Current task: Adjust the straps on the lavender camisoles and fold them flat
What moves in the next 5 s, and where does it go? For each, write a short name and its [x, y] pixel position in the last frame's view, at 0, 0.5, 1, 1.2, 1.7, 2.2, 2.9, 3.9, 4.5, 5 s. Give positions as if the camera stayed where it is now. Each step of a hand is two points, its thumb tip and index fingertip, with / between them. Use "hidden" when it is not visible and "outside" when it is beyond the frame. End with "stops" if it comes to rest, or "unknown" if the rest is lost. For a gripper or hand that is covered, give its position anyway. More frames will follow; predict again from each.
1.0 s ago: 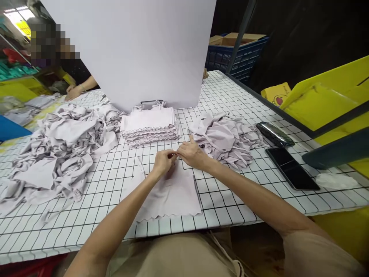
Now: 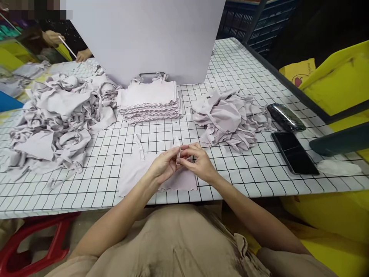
lavender camisole: [166, 178] [162, 175] [160, 174] [162, 174] [158, 170] [158, 169] [161, 173] [161, 176] stops
left hand: [180, 146]/[186, 148] [178, 154]/[177, 153] [170, 155]/[171, 158] [168, 157]/[169, 158] [168, 152]/[166, 148] [161, 151]/[162, 155] [168, 158]/[166, 155] [169, 160]/[168, 163] stops
right hand: [177, 157]/[180, 158] [175, 149]/[179, 153] [170, 154]/[168, 155] [173, 151]/[175, 154] [170, 143]/[170, 145] [169, 136]/[166, 140] [168, 148]/[170, 151] [166, 157]/[170, 160] stops

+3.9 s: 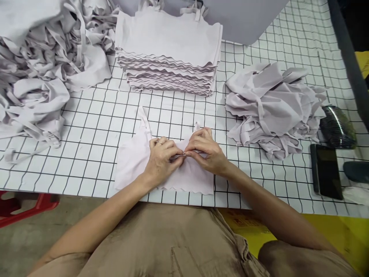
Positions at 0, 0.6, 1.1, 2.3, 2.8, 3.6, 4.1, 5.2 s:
lavender camisole: [172, 174] [172, 174] [172, 175] [175, 170] [169, 163] stops
lavender camisole: [273, 106] [273, 106] [273, 106] [273, 106] [273, 106] hidden [185, 106] [181, 43]
left hand: [183, 153]/[182, 158] [182, 153]/[182, 158] [183, 153]/[183, 158] [179, 156]/[184, 145] [145, 158]/[141, 134] unknown
right hand: [184, 152]/[187, 155] [185, 151]/[187, 155] [186, 151]/[187, 155] [193, 127]/[185, 117] [262, 134]/[260, 123] unknown

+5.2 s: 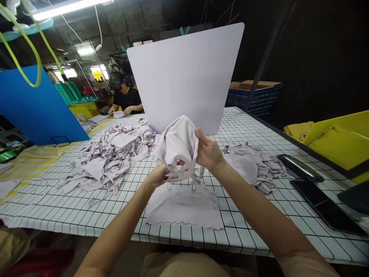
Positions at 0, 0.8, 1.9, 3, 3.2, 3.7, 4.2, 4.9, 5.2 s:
lavender camisole: [180, 145] [173, 164] [176, 142] [173, 150] [173, 151] [168, 147] [173, 145] [186, 143] [182, 119]
left hand: [177, 162]/[177, 165] [190, 154]/[191, 155] [168, 125]/[172, 130] [180, 140]/[176, 141] [168, 131]/[166, 133] [155, 115]/[153, 120] [157, 125]/[161, 125] [155, 136]/[154, 138] [149, 109]/[145, 109]
right hand: [196, 127]/[180, 136] [186, 154]/[184, 157] [169, 177]/[173, 170] [172, 137]/[167, 136] [178, 135]/[179, 133] [187, 152]/[188, 145] [187, 116]/[193, 125] [217, 118]/[221, 119] [215, 94]/[217, 99]

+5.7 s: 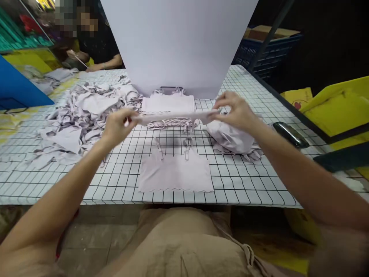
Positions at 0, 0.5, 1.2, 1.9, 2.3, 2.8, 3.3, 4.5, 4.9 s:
lavender camisole: [174, 120] [176, 166] [176, 174] [171, 170] [172, 174] [170, 174] [170, 171] [169, 174] [167, 175]
left hand: [139, 120]/[139, 119] [139, 173]/[147, 175] [154, 151]/[161, 151] [153, 130]/[157, 141] [150, 147]/[153, 146] [152, 141]/[154, 147] [151, 148]/[151, 153] [161, 163]/[159, 164] [160, 163]/[159, 166]
right hand: [205, 117]/[212, 115] [212, 168]/[212, 171] [161, 131]/[163, 132] [157, 139]/[156, 144] [157, 141]/[156, 145] [153, 142]/[154, 146] [160, 143]/[155, 142] [160, 155]/[159, 159] [159, 159]/[159, 162]

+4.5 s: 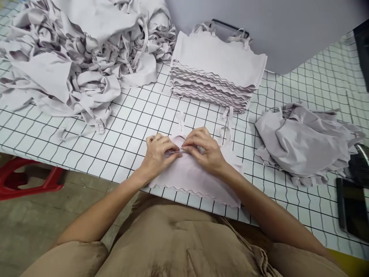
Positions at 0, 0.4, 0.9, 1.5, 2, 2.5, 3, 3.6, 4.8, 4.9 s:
lavender camisole: [190, 174] [188, 174] [188, 173] [188, 173] [193, 173] [198, 173] [202, 175] [197, 171] [236, 193] [235, 192]
left hand: [181, 153]/[178, 153] [179, 152]/[178, 155] [180, 153]/[178, 155] [180, 152]/[178, 155] [182, 153]/[178, 156] [179, 151]/[175, 153] [183, 151]/[179, 149] [195, 142]/[196, 136] [279, 151]/[266, 154] [274, 149]/[260, 146]
right hand: [185, 145]/[183, 150] [181, 148]/[180, 152] [181, 149]/[180, 152] [181, 148]/[181, 153] [187, 145]/[187, 148] [179, 113]/[177, 114] [189, 118]/[182, 117] [232, 116]/[231, 121] [275, 146]/[272, 142] [274, 146]/[266, 143]

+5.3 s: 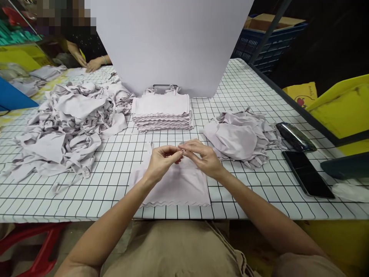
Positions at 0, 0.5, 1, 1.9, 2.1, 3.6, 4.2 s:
lavender camisole: [174, 183] [174, 187] [173, 189] [174, 191] [174, 191] [174, 186] [170, 184]
left hand: [185, 152]/[183, 153] [178, 173]/[176, 170] [179, 172]/[176, 170] [180, 172]/[178, 174] [180, 172]/[178, 175] [181, 173]/[178, 175] [169, 190]/[169, 166]
right hand: [185, 152]/[177, 148] [184, 161]/[184, 163] [182, 164]/[182, 169] [177, 168]/[180, 171] [177, 168]/[180, 171] [182, 151]/[183, 149] [184, 195]/[183, 168]

